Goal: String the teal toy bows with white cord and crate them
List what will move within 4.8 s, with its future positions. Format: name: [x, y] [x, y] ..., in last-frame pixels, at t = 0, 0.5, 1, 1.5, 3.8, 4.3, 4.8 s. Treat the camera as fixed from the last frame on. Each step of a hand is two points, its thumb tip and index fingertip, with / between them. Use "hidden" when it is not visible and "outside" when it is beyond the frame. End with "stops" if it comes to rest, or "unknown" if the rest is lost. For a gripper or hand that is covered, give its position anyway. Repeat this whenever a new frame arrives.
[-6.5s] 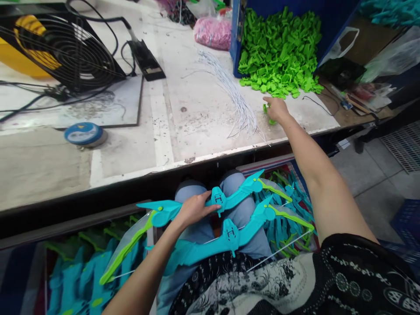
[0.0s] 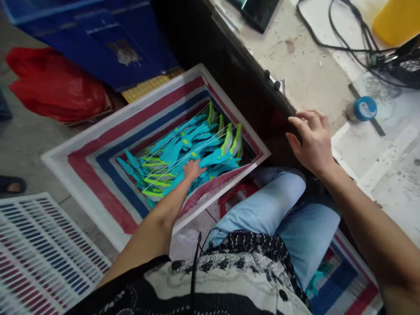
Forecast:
teal toy bow: [196, 164] [203, 168] [183, 152] [174, 131] hidden hidden hidden
teal toy bow: [193, 172] [201, 177] [207, 173] [207, 173] hidden hidden hidden
left hand: [214, 164]/[204, 163] [221, 173]/[214, 172] [195, 150]/[189, 150] [186, 125]/[178, 126] outside unknown
right hand: [290, 134]/[286, 116] [259, 81]/[256, 61] [241, 78]/[237, 29] [232, 63]/[229, 33] [310, 270]/[310, 272] unknown

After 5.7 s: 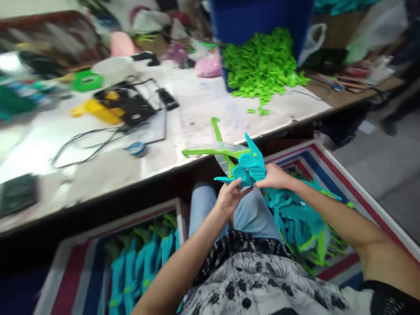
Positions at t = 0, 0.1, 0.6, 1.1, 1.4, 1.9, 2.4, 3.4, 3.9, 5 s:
teal toy bow: [279, 191] [260, 200] [213, 214] [218, 193] [215, 197] [211, 199] [217, 191] stops
teal toy bow: [269, 194] [252, 204] [220, 228] [211, 254] [218, 246] [221, 240] [225, 219] stops
small green plastic cap: hidden hidden hidden hidden hidden hidden hidden [215, 168] [219, 185] [221, 186]
left hand: [243, 178]/[241, 175] [219, 184]/[219, 183] [152, 239]/[173, 230] [151, 233]/[169, 240] [155, 232]/[170, 229] [181, 235]/[185, 227] [211, 201]/[212, 191] [216, 165]/[224, 174] [218, 176]/[220, 178] [225, 181]/[222, 184]
right hand: [254, 186]/[259, 183] [237, 194]/[239, 187] [188, 212]/[202, 199] [190, 201]/[201, 185] [194, 209]/[195, 185] [242, 253]/[227, 231] [243, 219]/[234, 212] [225, 168]/[222, 169] [224, 187]/[227, 186] [226, 187]/[228, 188]

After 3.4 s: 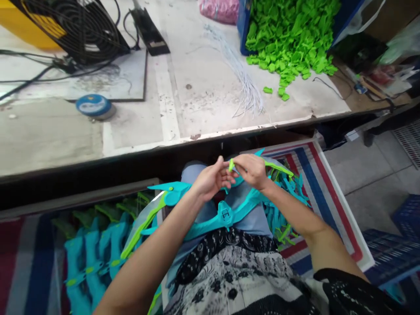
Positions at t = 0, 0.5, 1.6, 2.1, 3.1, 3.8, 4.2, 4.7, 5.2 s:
small green plastic cap: [231, 165] [226, 181] [224, 180] [226, 177] stops
small green plastic cap: [285, 97] [285, 97] [285, 97] [285, 97] [284, 92] [255, 115] [256, 115] [224, 195] [228, 215]
left hand: [227, 157]/[232, 169] [224, 169]/[223, 170] [229, 175]/[224, 177] [230, 174]/[225, 173] [223, 192]/[222, 193] [232, 206]/[233, 203] [233, 204]/[234, 202] [235, 199]/[232, 200] [229, 220]/[227, 221]
right hand: [237, 162]/[232, 163] [228, 182]/[230, 181] [227, 179]/[228, 181] [218, 180]/[225, 174] [286, 86]/[283, 90] [276, 137]/[273, 135] [252, 113]/[251, 113] [224, 196]/[221, 189] [229, 217]/[232, 215]

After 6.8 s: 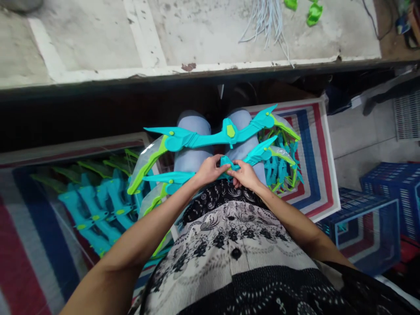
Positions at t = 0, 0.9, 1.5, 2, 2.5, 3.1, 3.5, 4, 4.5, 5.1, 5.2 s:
teal toy bow: [229, 134] [227, 135] [215, 49] [222, 94] [227, 124] [220, 133] [223, 133] [221, 135] [222, 133] stops
teal toy bow: [226, 168] [229, 170] [217, 114] [232, 122] [229, 164] stops
small green plastic cap: hidden [230, 169] [225, 107] hidden hidden hidden hidden hidden hidden hidden hidden
small green plastic cap: hidden hidden hidden hidden outside [309, 16] [257, 73] [223, 127] stops
left hand: [231, 164]/[227, 162] [226, 187]/[223, 181] unknown
right hand: [222, 170]/[227, 163] [234, 145]/[222, 120] [205, 3]/outside unknown

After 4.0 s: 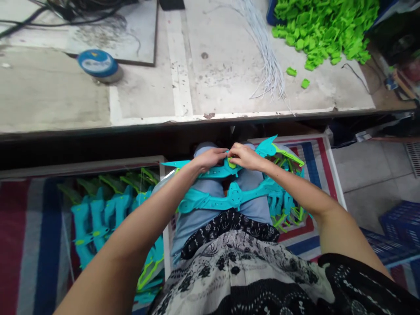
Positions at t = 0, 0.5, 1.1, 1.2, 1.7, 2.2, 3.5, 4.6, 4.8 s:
teal toy bow: [234, 197] [234, 197] [234, 197] [234, 197] [236, 195] [233, 200] [223, 196] [253, 188] [253, 188]
small green plastic cap: [305, 83] [305, 83] [305, 83] [306, 84] [277, 146] [236, 196] [225, 194] hidden hidden
white cord: hidden hidden hidden hidden hidden hidden [285, 95] [285, 116] [296, 104]
left hand: [231, 154]/[235, 155] [235, 160]/[234, 157] [236, 157]/[233, 154] [236, 155]/[233, 151] [233, 188]/[233, 184] [238, 188]/[230, 193] [226, 182]/[222, 176] [288, 160]/[276, 164] [287, 161]/[274, 165]
right hand: [231, 160]/[229, 159] [232, 167]/[230, 153] [296, 95]/[291, 97] [306, 88]/[304, 84] [275, 135]/[273, 141] [236, 196]/[235, 190] [294, 110]/[288, 108] [287, 130]/[292, 127] [282, 126]/[288, 126]

